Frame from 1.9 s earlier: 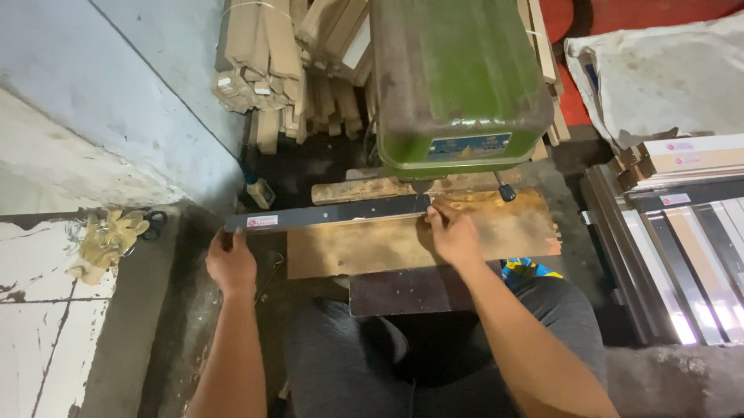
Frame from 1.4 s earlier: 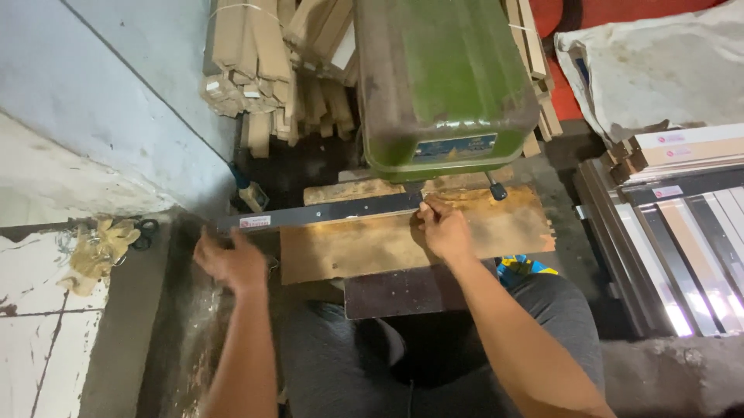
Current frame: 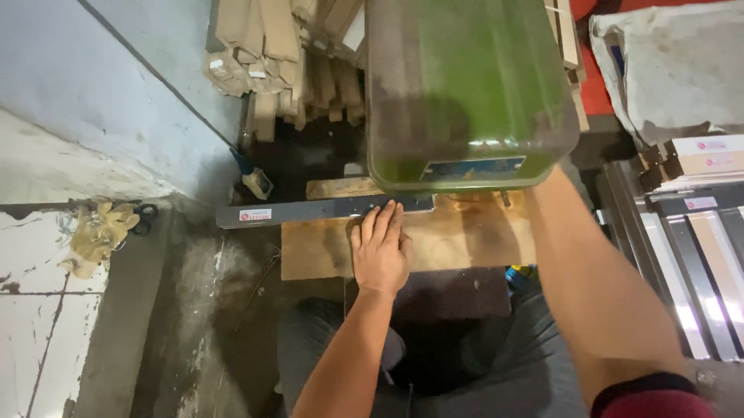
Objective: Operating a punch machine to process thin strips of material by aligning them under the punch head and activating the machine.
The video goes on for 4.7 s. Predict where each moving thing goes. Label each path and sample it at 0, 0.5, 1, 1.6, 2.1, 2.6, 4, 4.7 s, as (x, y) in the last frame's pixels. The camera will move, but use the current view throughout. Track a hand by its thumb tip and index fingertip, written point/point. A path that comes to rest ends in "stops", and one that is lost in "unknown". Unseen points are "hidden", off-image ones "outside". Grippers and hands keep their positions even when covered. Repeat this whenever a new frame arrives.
black laminated strip with sticker: (325, 210) (325, 209) (325, 209) (326, 209) (329, 207) (325, 207) (484, 211) (493, 202)
machine feed lever with black knobs: (507, 197) (501, 200) (537, 177) (538, 180) (508, 196) hidden (513, 193) (513, 193)
left hand: (400, 234)/(399, 206) (401, 232)/(401, 205) (404, 234)/(407, 205) (406, 233)/(408, 204) (410, 231)/(407, 202) (407, 230)/(406, 203) (387, 225)/(380, 208) (394, 215)/(390, 193)
right hand: (488, 91)/(478, 108) (557, 119)/(559, 81) (544, 201)/(542, 181) (541, 193)/(543, 179) (574, 117)/(570, 96) (508, 182)/(512, 155) (606, 204)/(600, 204) (606, 192)/(612, 185)

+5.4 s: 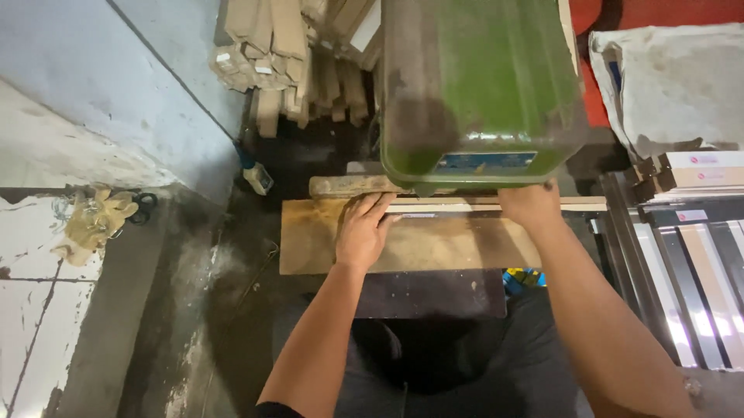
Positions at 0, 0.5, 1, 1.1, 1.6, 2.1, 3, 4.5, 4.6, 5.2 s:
black laminated strip with sticker: (493, 206) (492, 204) (495, 197) (494, 197) (490, 197) (494, 197) (494, 203) (349, 211) stops
machine feed lever with black knobs: (544, 186) (519, 202) (521, 201) (521, 201) (521, 201) (542, 194) (515, 200) (515, 200) (515, 200) (508, 198)
left hand: (395, 214)/(393, 193) (396, 215)/(392, 192) (396, 210)/(390, 189) (396, 208)/(390, 188) (392, 207)/(395, 193) (393, 210)/(392, 190) (392, 214)/(390, 192) (415, 214)/(406, 197) stops
right hand: (510, 206)/(515, 216) (526, 218)/(502, 212) (501, 215)/(503, 203) (505, 215)/(504, 208) (545, 193)/(534, 210) (498, 185)/(493, 189) (592, 216)/(589, 194) (440, 217)/(458, 196) (441, 218)/(459, 196) (508, 201)/(509, 200)

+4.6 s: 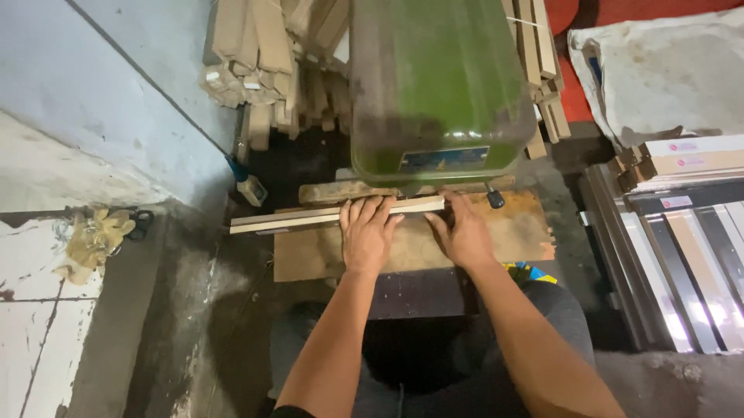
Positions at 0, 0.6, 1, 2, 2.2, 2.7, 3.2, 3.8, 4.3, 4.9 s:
black laminated strip with sticker: (337, 215) (336, 216) (337, 214) (338, 209) (337, 210) (334, 211) (337, 214) outside hidden hidden
machine feed lever with black knobs: (494, 196) (486, 196) (510, 185) (499, 191) (508, 194) (494, 195) stops
left hand: (400, 217)/(391, 201) (400, 216)/(392, 199) (399, 217)/(393, 199) (399, 211)/(396, 197) (397, 211)/(395, 199) (397, 212)/(395, 194) (348, 224)/(344, 198) outside/(603, 405) unknown
right hand: (425, 220)/(441, 198) (485, 199)/(488, 198) (481, 179)/(486, 189) (485, 194)/(484, 208) (484, 197)/(481, 210) (511, 215)/(498, 239) (591, 330)/(577, 315) outside unknown

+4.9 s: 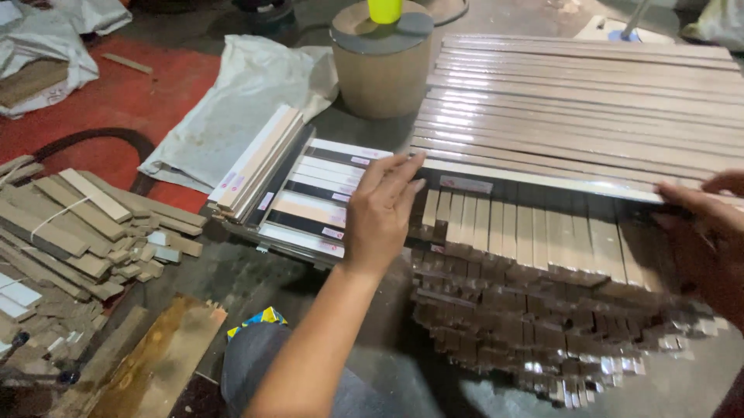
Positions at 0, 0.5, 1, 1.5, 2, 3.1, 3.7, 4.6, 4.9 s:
black laminated strip with sticker: (544, 183) (516, 184) hidden hidden hidden hidden hidden hidden hidden
black laminated strip with sticker: (282, 174) (282, 174) (282, 174) (285, 170) (273, 186) outside outside outside outside
left hand: (416, 185)/(421, 155) (381, 203)/(374, 175) (265, 271)/(262, 262) (257, 275)/(255, 269) (244, 276)/(245, 275) outside outside outside outside

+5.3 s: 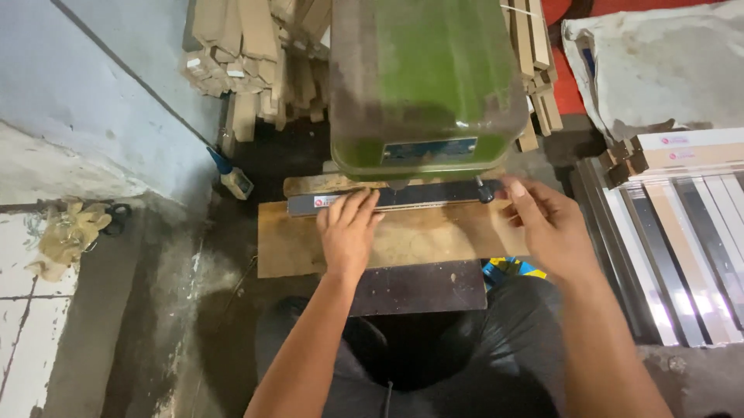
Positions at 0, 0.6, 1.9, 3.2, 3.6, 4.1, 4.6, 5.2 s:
black laminated strip with sticker: (395, 196) (390, 200) (398, 197) (399, 197) (398, 198) (401, 198) (445, 197) (444, 196)
machine feed lever with black knobs: (484, 190) (489, 194) (504, 174) (477, 186) (486, 189) stops
left hand: (379, 214)/(372, 195) (382, 210)/(379, 200) (382, 211)/(378, 199) (369, 211)/(378, 200) (378, 213)/(372, 196) (296, 209)/(294, 213) (333, 205)/(340, 209) (331, 205)/(329, 198)
right hand: (513, 186)/(503, 188) (444, 115)/(439, 115) (509, 195)/(505, 174) (508, 86)/(494, 93) (515, 188)/(511, 180) (512, 196)/(510, 196) (556, 193)/(551, 193) (552, 187)/(558, 183)

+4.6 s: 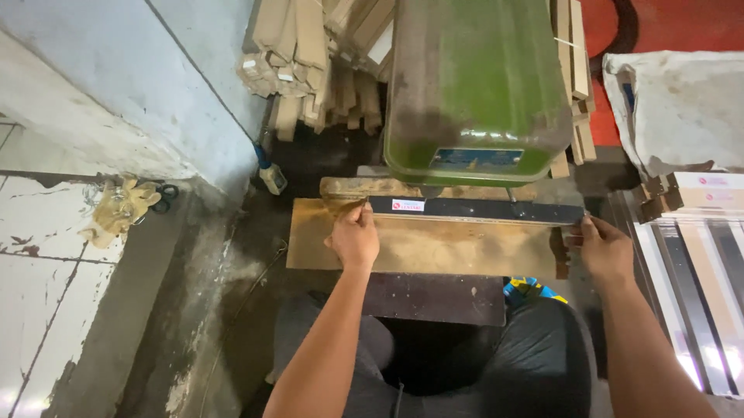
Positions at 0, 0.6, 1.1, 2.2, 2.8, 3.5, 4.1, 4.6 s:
machine feed lever with black knobs: (516, 207) (516, 207) (516, 207) (547, 183) (538, 187) (504, 205) (514, 206) (511, 209)
left hand: (365, 206)/(370, 211) (365, 206)/(362, 200) (412, 226)/(412, 207) (412, 228)/(412, 207) (413, 228)/(417, 208) (412, 229)/(415, 206) (412, 227)/(415, 207) (369, 205)/(372, 218)
right hand: (586, 219)/(582, 219) (583, 212)/(589, 209) (504, 203)/(499, 218) (547, 203)/(551, 177) (544, 201)/(539, 185) (562, 107)/(559, 101) (530, 214)/(508, 223) (589, 214)/(587, 212)

